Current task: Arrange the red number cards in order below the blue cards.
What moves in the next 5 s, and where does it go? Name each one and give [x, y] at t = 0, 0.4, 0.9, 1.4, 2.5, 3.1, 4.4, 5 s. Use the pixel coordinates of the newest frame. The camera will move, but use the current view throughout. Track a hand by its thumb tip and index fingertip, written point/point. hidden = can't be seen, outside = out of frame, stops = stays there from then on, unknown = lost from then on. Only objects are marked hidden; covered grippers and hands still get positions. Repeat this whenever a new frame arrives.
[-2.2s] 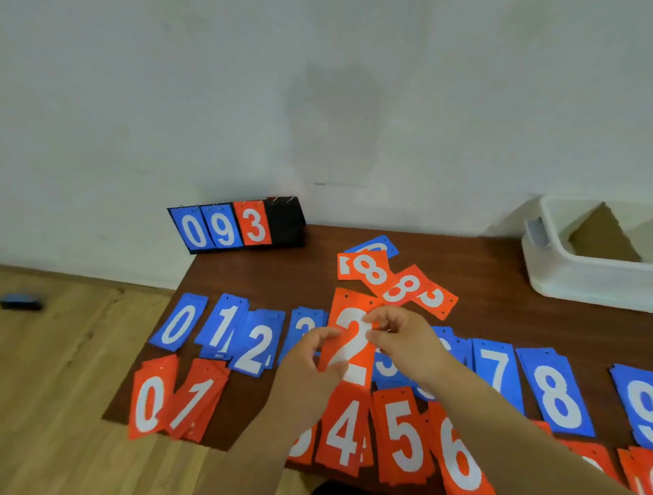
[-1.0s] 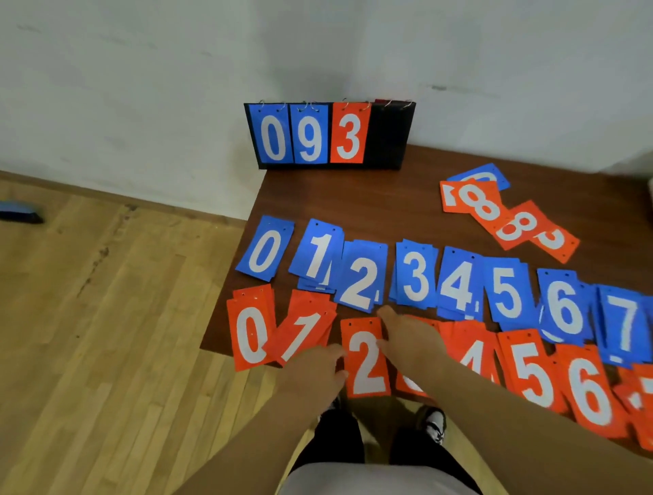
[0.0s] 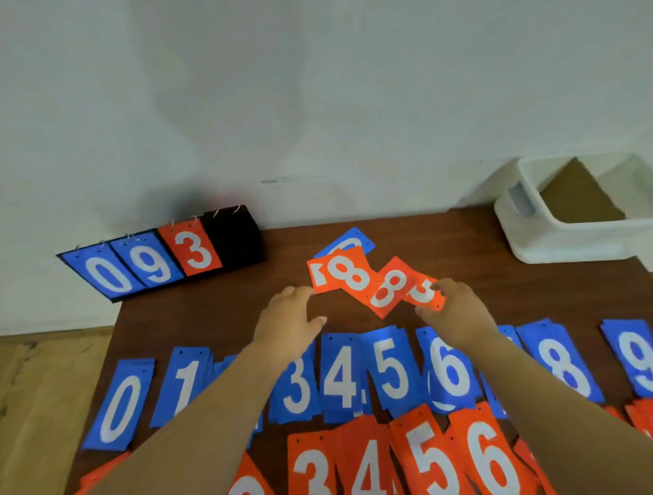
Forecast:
red 2 card: [322, 274] [331, 266] [323, 266] [290, 271] outside outside outside outside
red 3 card: [422, 291] [423, 291] [429, 280] [448, 264] outside outside outside [311, 484]
left hand: [325, 312]/[313, 286] [341, 282]/[331, 252] [327, 273]/[318, 249] [281, 273]/[267, 253] outside outside outside/[243, 494] [269, 435]/[248, 388]
right hand: [417, 309]/[431, 291] [424, 300]/[434, 272] [431, 292]/[444, 271] [458, 276]/[466, 256] [185, 461]/[149, 426] [214, 474]/[186, 451] [299, 474]/[296, 433] [332, 402]/[339, 356]

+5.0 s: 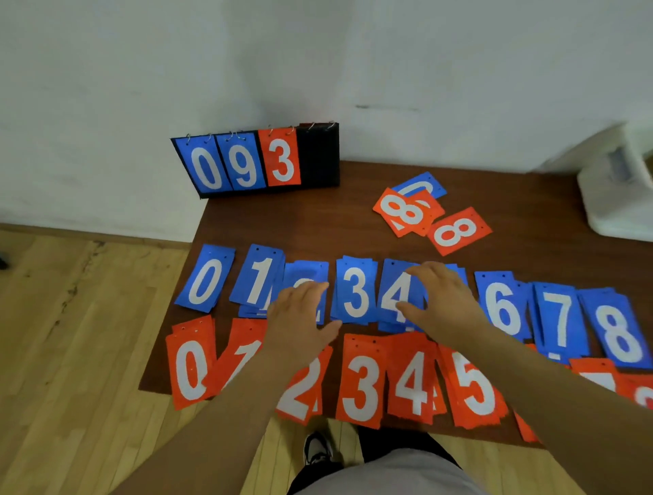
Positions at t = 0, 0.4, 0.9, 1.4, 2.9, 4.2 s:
red 8 card: [403, 210] [403, 210] [404, 211] [402, 200] [561, 397] outside
red 8 card: [457, 232] [457, 232] [454, 234] [460, 235] outside outside
left hand: [339, 319]/[324, 280] [389, 237]/[373, 209] [407, 215]/[382, 185] [392, 198]/[388, 173] [528, 379]/[549, 369] [641, 409]/outside
right hand: [399, 304]/[410, 270] [460, 238]/[467, 223] [456, 234]/[475, 212] [480, 234]/[480, 221] outside outside

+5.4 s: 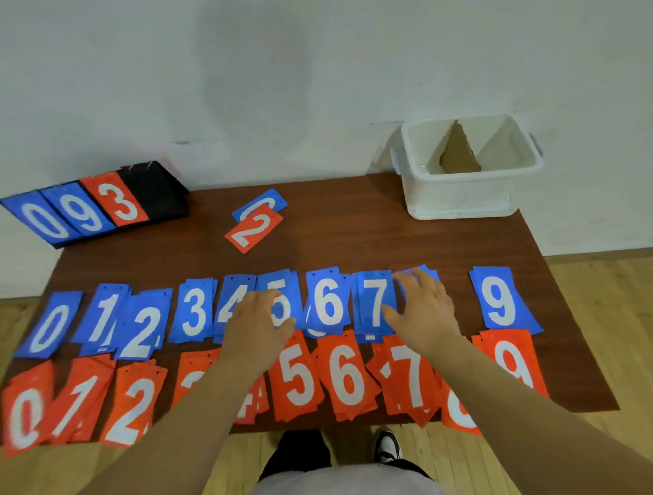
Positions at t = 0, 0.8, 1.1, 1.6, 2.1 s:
red 2 card: [253, 229] [253, 223] [244, 228] [211, 224] [206, 223]
blue 0 card: [259, 206] [259, 206] [262, 207] [273, 213] [292, 217]
left hand: [291, 318]/[278, 293] [254, 237]/[237, 214] [244, 241]/[227, 217] [216, 237]/[201, 210] [209, 229]/[209, 215]
right hand: [386, 306]/[397, 275] [276, 203]/[274, 195] [274, 205]/[271, 197] [275, 218]/[282, 198] [306, 204]/[305, 199]

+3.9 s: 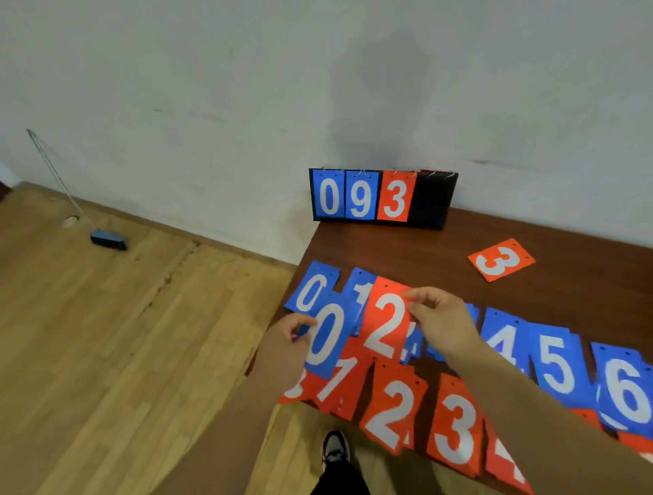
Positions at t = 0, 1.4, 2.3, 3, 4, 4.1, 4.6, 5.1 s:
red 2 card: [387, 319] [394, 394] stops
blue 0 card: [326, 334] [308, 278] stops
red 3 card: [501, 259] [501, 259] [507, 259] [558, 303] [460, 425] [461, 425] [455, 416] [455, 416]
stack of red 0 cards: [296, 386] [296, 386] [296, 386] [296, 386] [296, 386] [296, 386] [296, 386] [294, 365]
left hand: [307, 333]/[316, 324] [391, 340]/[390, 313] [506, 276]/[490, 250] [552, 310]/[559, 294] [437, 430]/[442, 414] [436, 424]/[439, 409] [349, 383]/[337, 361] [269, 369]/[250, 344]
right hand: [412, 306]/[402, 299] [453, 367]/[470, 348] [580, 323]/[583, 310] [582, 315]/[580, 302] [472, 426]/[479, 418] [472, 423]/[483, 421] [416, 382]/[419, 367] [304, 354]/[311, 334]

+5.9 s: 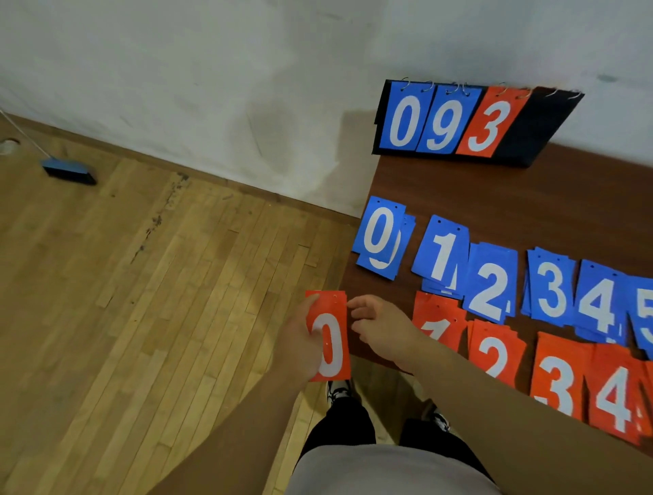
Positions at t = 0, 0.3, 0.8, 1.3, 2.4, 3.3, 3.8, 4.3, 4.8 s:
red 2 card: [494, 356] [494, 356] [494, 356] [494, 356] [494, 356] [494, 356] [496, 367] [503, 373] [559, 365]
stack of red 0 cards: [328, 336] [355, 320] [420, 323] [505, 351] [477, 345] [546, 372] [605, 416] [602, 394] [564, 357]
stack of red 1 cards: [438, 325] [438, 325] [438, 331] [439, 338] [429, 339] [541, 358] [573, 374] [606, 391] [566, 352]
left hand: [322, 322]/[314, 291] [350, 306]/[322, 260] [419, 289]/[421, 261] [452, 343]/[421, 292] [434, 331]/[430, 304] [487, 354]/[450, 305] [512, 371]/[481, 319] [508, 358]/[497, 329] [559, 336]/[564, 300]
right hand: [353, 325]/[346, 305] [366, 320]/[366, 297] [439, 309]/[443, 289] [533, 344]/[532, 326] [506, 336]/[503, 323] [581, 376]/[584, 361] [650, 420]/outside [651, 398]/[652, 382] [614, 362]/[612, 347]

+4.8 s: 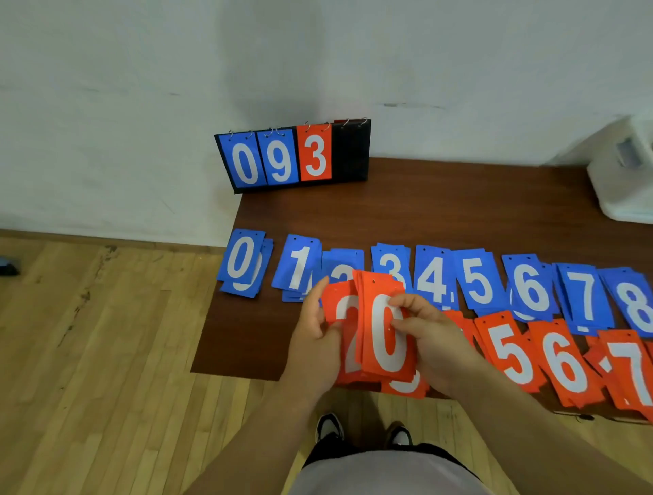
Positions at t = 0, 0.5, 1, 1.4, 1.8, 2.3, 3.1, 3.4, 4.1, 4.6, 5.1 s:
red 2 card: [348, 333] [380, 321] [530, 319] [588, 319] [533, 323] [485, 339] [467, 337] [481, 344] [579, 332] outside [606, 327]
red 3 card: [405, 380] [405, 380] [405, 380] [405, 380] [405, 380] [410, 354] [402, 351] [403, 354] [521, 343] [588, 352] hidden
stack of red 0 cards: [386, 329] [441, 302] [502, 318] [549, 326] [528, 327] [505, 348] [492, 349] [502, 351] [547, 329] [613, 338] [592, 335]
stack of red 1 cards: [361, 322] [422, 290] [474, 312] hidden hidden hidden hidden hidden hidden hidden hidden
left hand: [341, 309]/[328, 278] [361, 301]/[347, 264] [457, 307]/[458, 262] [512, 305]/[525, 266] [436, 326]/[402, 302] [418, 358]/[385, 309] [408, 352]/[376, 301] [410, 356]/[379, 302] [529, 340]/[475, 288] [562, 325]/[556, 295] [481, 338]/[441, 317]
right hand: [393, 321]/[386, 308] [448, 294]/[443, 280] [507, 308]/[498, 292] [536, 322]/[530, 308] [524, 315]/[527, 303] [505, 340]/[508, 329] [492, 339]/[495, 327] [500, 339]/[503, 328] [551, 324]/[539, 306] [610, 333]/[600, 316] [592, 324]/[596, 311]

